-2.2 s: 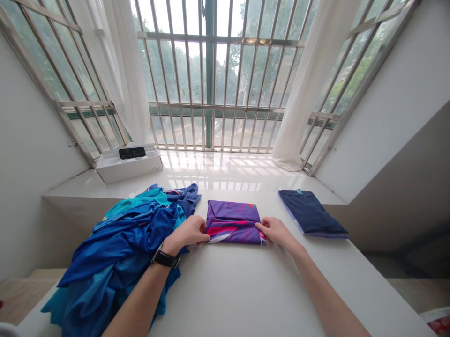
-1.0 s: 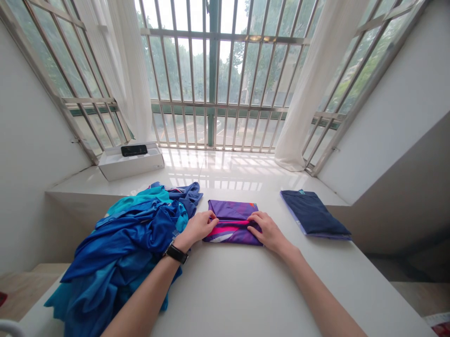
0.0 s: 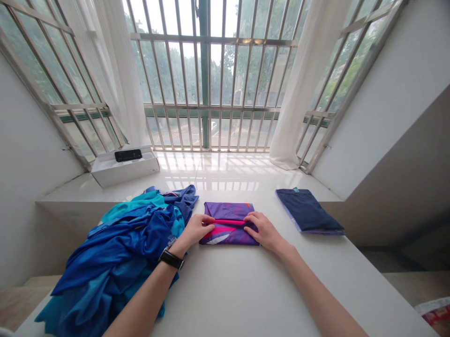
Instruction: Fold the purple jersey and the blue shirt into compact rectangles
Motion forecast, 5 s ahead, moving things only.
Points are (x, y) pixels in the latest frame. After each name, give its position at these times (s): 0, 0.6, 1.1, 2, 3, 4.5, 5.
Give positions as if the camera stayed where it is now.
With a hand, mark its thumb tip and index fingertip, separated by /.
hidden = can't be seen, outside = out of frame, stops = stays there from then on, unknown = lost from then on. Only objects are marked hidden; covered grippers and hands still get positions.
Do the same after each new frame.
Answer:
purple and pink jersey: (229, 224) (230, 223) (230, 223) (233, 235) (231, 245) (232, 233) (233, 234)
left hand: (215, 225)/(217, 221) (214, 220)/(213, 223) (210, 218)/(210, 221) (229, 236)/(227, 227) (220, 246)/(234, 233) (209, 231)/(203, 229) (210, 231)/(204, 228)
right hand: (246, 227)/(244, 223) (247, 219)/(248, 221) (250, 218)/(250, 219) (239, 242)/(237, 244) (247, 223)/(244, 219) (255, 236)/(254, 234) (251, 231)/(251, 234)

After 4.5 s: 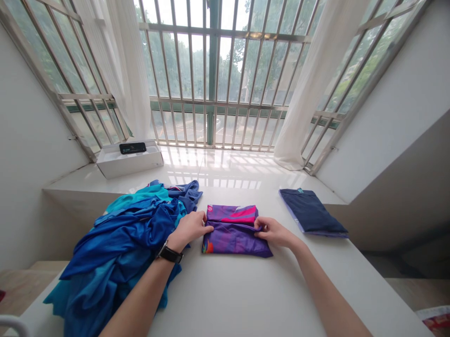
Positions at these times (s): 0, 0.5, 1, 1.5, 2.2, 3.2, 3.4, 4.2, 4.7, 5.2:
left hand: (212, 228)/(206, 225) (213, 228)/(207, 225) (215, 226)/(209, 228) (217, 225)/(209, 231) (216, 222)/(212, 226) (212, 226)/(210, 226) (216, 228)/(223, 228) (217, 223)/(216, 227) (209, 216)/(213, 214) (214, 213)/(216, 214)
right hand: (257, 235)/(257, 232) (254, 230)/(253, 232) (252, 226)/(258, 235) (253, 225)/(258, 234) (255, 225)/(260, 235) (254, 227)/(260, 235) (255, 228)/(263, 235) (250, 231)/(256, 237) (253, 225)/(251, 226) (253, 225)/(251, 226)

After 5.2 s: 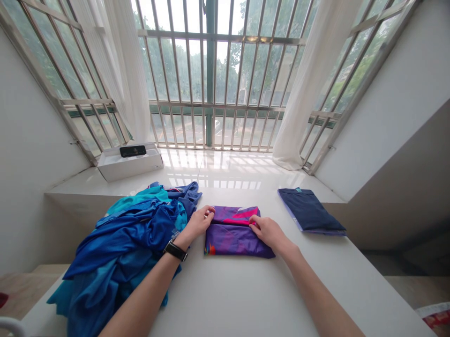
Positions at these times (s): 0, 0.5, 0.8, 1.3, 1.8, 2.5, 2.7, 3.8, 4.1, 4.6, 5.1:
purple and pink jersey: (237, 231) (237, 232) (237, 232) (238, 232) (238, 232) (237, 232) (236, 232) (234, 233) (236, 233) (237, 234) (249, 245)
left hand: (213, 213)/(216, 213) (217, 217)/(218, 219) (218, 228)/(217, 221) (218, 231)/(213, 225) (217, 231)/(212, 226) (217, 231)/(211, 227) (217, 231)/(212, 228) (229, 227)/(228, 231) (229, 228)/(227, 232) (230, 231)/(227, 233) (242, 246)/(240, 246)
right hand: (252, 224)/(250, 225) (252, 225)/(250, 226) (255, 222)/(253, 222) (264, 220)/(264, 223) (258, 218)/(259, 225) (245, 224)/(243, 222) (246, 225)/(245, 226) (238, 228)/(235, 231) (243, 227)/(242, 232) (244, 229)/(246, 235) (244, 224)/(247, 229)

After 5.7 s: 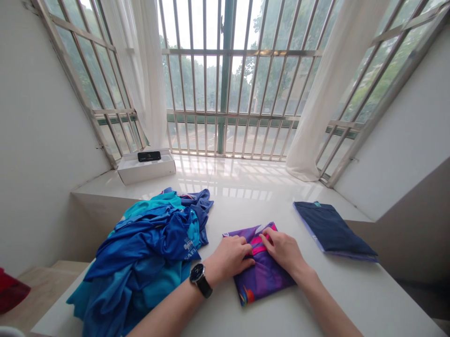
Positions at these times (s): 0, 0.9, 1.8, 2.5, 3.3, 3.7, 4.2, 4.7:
purple and pink jersey: (259, 261) (259, 264) (265, 265) (250, 234) (250, 233) (250, 239) (242, 252) (244, 256)
left hand: (255, 264)/(250, 257) (274, 297)/(270, 254) (249, 286)/(258, 258) (247, 256)/(251, 237) (255, 261)/(255, 240) (250, 252)/(252, 249) (236, 251)/(237, 251) (247, 249)/(245, 248)
right hand: (263, 235)/(263, 239) (264, 231)/(266, 237) (273, 224)/(273, 230) (255, 238)/(253, 237) (255, 237)/(253, 235) (257, 238)/(254, 238) (261, 237)/(261, 233) (260, 237)/(262, 239)

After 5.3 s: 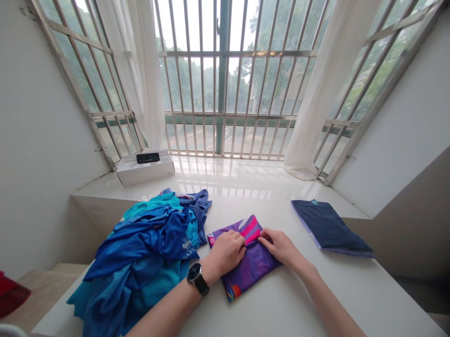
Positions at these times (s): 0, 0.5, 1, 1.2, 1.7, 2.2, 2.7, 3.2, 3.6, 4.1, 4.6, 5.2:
left hand: (245, 248)/(243, 250) (243, 245)/(246, 248) (241, 243)/(244, 246) (250, 249)/(253, 252) (239, 248)/(238, 252) (226, 252)/(228, 253) (225, 255)/(219, 254) (223, 253)/(216, 254) (252, 255)/(250, 234) (250, 255)/(248, 234) stops
right hand: (260, 237)/(260, 242) (260, 237)/(257, 235) (258, 240)/(258, 245) (257, 228)/(254, 230) (256, 232)/(256, 235) (257, 232)/(257, 236) (257, 232)/(257, 236) (257, 232)/(256, 236) (257, 232)/(256, 236) (247, 239)/(246, 224) (248, 241)/(252, 225) (250, 242)/(259, 226)

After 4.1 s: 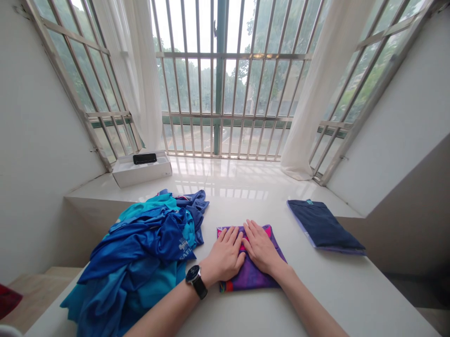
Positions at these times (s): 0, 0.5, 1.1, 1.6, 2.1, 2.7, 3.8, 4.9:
purple and pink jersey: (249, 257) (249, 258) (248, 258) (249, 258) (249, 258) (247, 258) (250, 255) (256, 315)
left hand: (246, 255)/(245, 234) (246, 253)/(245, 235) (246, 254)/(243, 233) (246, 254)/(243, 233) (247, 253)/(243, 233) (247, 253)/(243, 233) (250, 262)/(243, 233) outside/(270, 316)
right hand: (244, 238)/(243, 224) (245, 241)/(249, 225) (247, 242)/(256, 225) (246, 242)/(255, 226) (249, 244)/(258, 227) (250, 244)/(263, 227) (249, 243)/(256, 223) (274, 310)/(269, 279)

